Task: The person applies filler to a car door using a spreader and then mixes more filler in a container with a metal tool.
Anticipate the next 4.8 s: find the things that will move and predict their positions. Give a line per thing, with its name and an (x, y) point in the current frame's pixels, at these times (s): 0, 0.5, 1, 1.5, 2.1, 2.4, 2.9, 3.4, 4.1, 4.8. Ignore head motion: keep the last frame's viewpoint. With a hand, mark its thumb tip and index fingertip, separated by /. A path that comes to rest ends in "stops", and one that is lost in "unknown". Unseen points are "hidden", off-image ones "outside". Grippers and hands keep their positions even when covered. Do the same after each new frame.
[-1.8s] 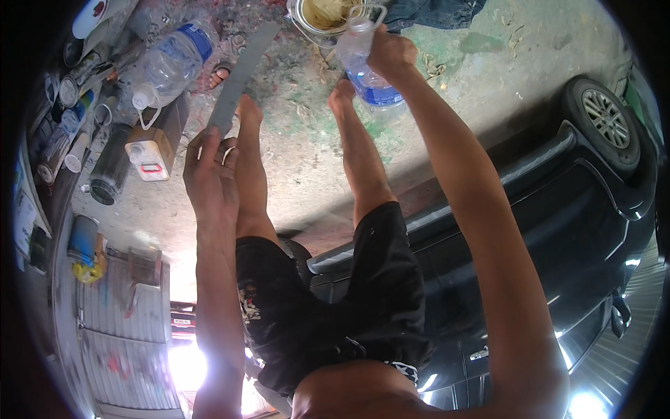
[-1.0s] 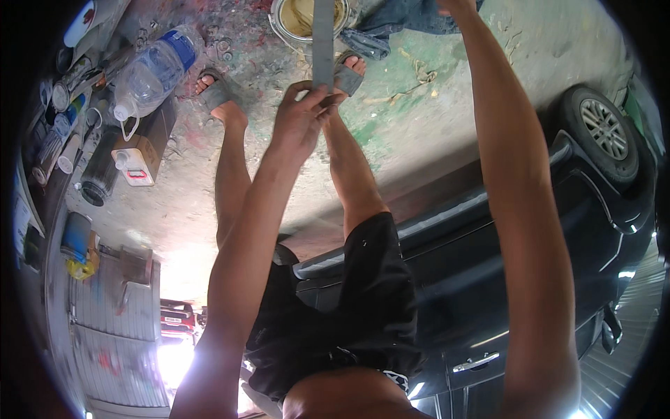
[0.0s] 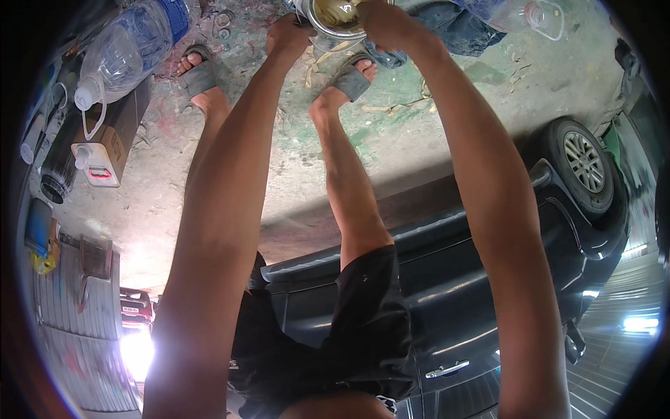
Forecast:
long flat metal blade: (376, 23) (389, 6) (352, 32) (388, 13) outside outside (405, 10) (412, 20) (422, 288) outside
open metal can of beige filler: (337, 15) (349, 14) (341, 13) (322, 12) outside (353, 7) (367, 10) (363, 9) (345, 302) outside
left hand: (311, 28)/(306, 25) (305, 15)/(303, 15) (303, 26)/(300, 27) outside outside outside outside outside (261, 281)/(225, 214) (265, 397)/(235, 376)
right hand: (366, 28)/(369, 21) (393, 23)/(392, 11) (359, 50)/(345, 40) (363, 17)/(354, 15) outside outside outside (406, 19)/(404, 13) (402, 313)/(389, 288) outside

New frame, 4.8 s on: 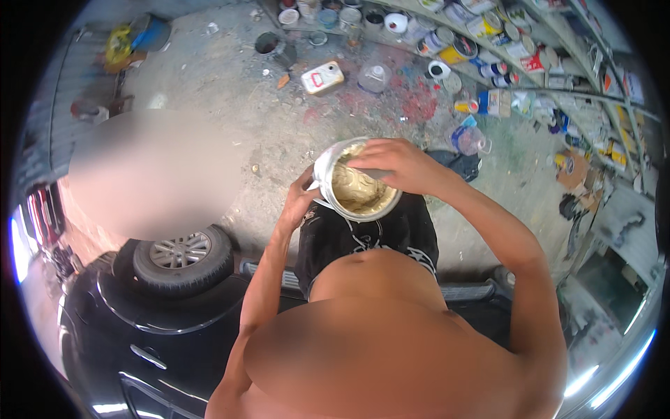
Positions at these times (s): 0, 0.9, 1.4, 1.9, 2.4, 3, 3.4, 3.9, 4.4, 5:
long flat metal blade: (368, 171) (146, 191) (104, 187) (81, 201) (76, 194) (55, 225) (68, 231) (50, 231) (53, 226) (49, 236)
open metal can of beige filler: (358, 180) (184, 194) (136, 191) (105, 201) (92, 204) (78, 220) (76, 226) (66, 227) (62, 226) (61, 232)
left hand: (325, 190)/(320, 165) (179, 230)/(180, 216) (139, 219)/(143, 211) (107, 225)/(110, 217) (93, 224)/(96, 219) (80, 233)/(83, 230) (77, 238)/(79, 234) (68, 238)/(69, 235) (64, 237)/(66, 234) (61, 241)/(63, 239)
right hand: (375, 174)/(352, 165) (149, 189)/(144, 195) (101, 187)/(106, 186) (82, 200)/(82, 205) (74, 192)/(77, 190) (55, 225)/(56, 228) (68, 231)/(69, 231) (50, 230)/(51, 233) (53, 227)/(54, 226) (48, 235)/(49, 237)

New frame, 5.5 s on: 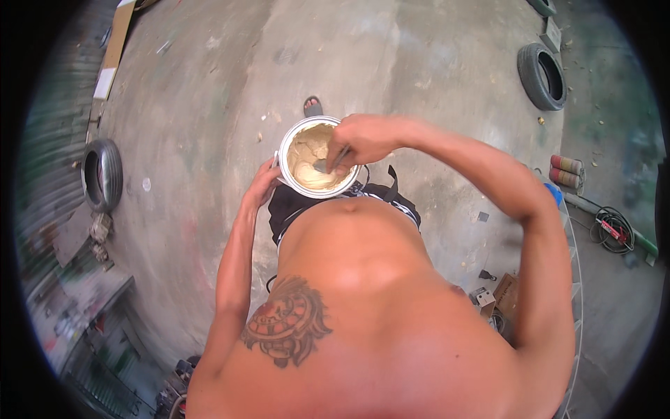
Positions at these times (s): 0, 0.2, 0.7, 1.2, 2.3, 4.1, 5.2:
long flat metal blade: (333, 159) (357, 34) outside outside hidden hidden hidden
open metal can of beige filler: (318, 158) (320, 93) (327, 2) outside outside hidden hidden
left hand: (283, 168)/(289, 158) (280, 87)/(291, 79) outside outside outside unknown
right hand: (343, 170)/(331, 169) (362, 46)/(339, 42) outside outside unknown

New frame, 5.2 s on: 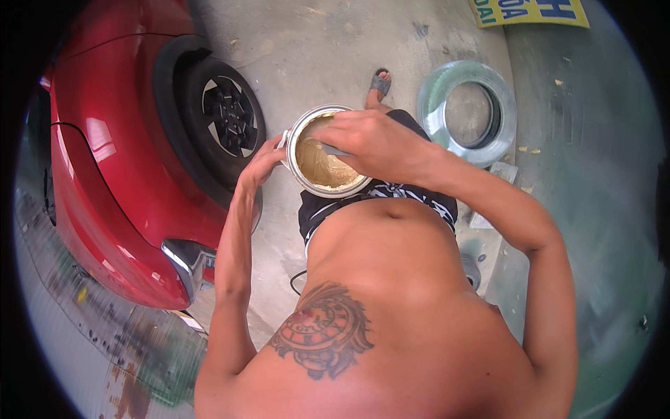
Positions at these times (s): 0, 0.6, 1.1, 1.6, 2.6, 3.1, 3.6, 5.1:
long flat metal blade: (333, 149) (362, 13) outside outside hidden hidden hidden hidden
open metal can of beige filler: (330, 152) (340, 36) outside outside hidden hidden hidden hidden
left hand: (293, 154)/(302, 139) (295, 36)/(306, 32) (244, 3)/outside outside unknown
right hand: (341, 147)/(327, 138) (373, 12)/(345, 7) unknown

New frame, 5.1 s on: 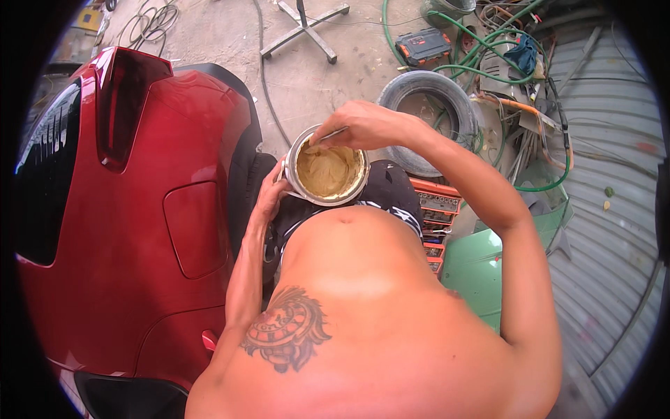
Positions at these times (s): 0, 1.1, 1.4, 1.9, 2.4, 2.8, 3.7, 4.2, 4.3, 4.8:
long flat metal blade: (329, 136) outside outside outside hidden outside hidden hidden hidden hidden
open metal can of beige filler: (327, 167) outside outside outside outside outside outside hidden hidden hidden
left hand: (289, 184)/(293, 161) outside outside outside outside outside outside unknown
right hand: (326, 148)/(313, 142) outside outside outside unknown

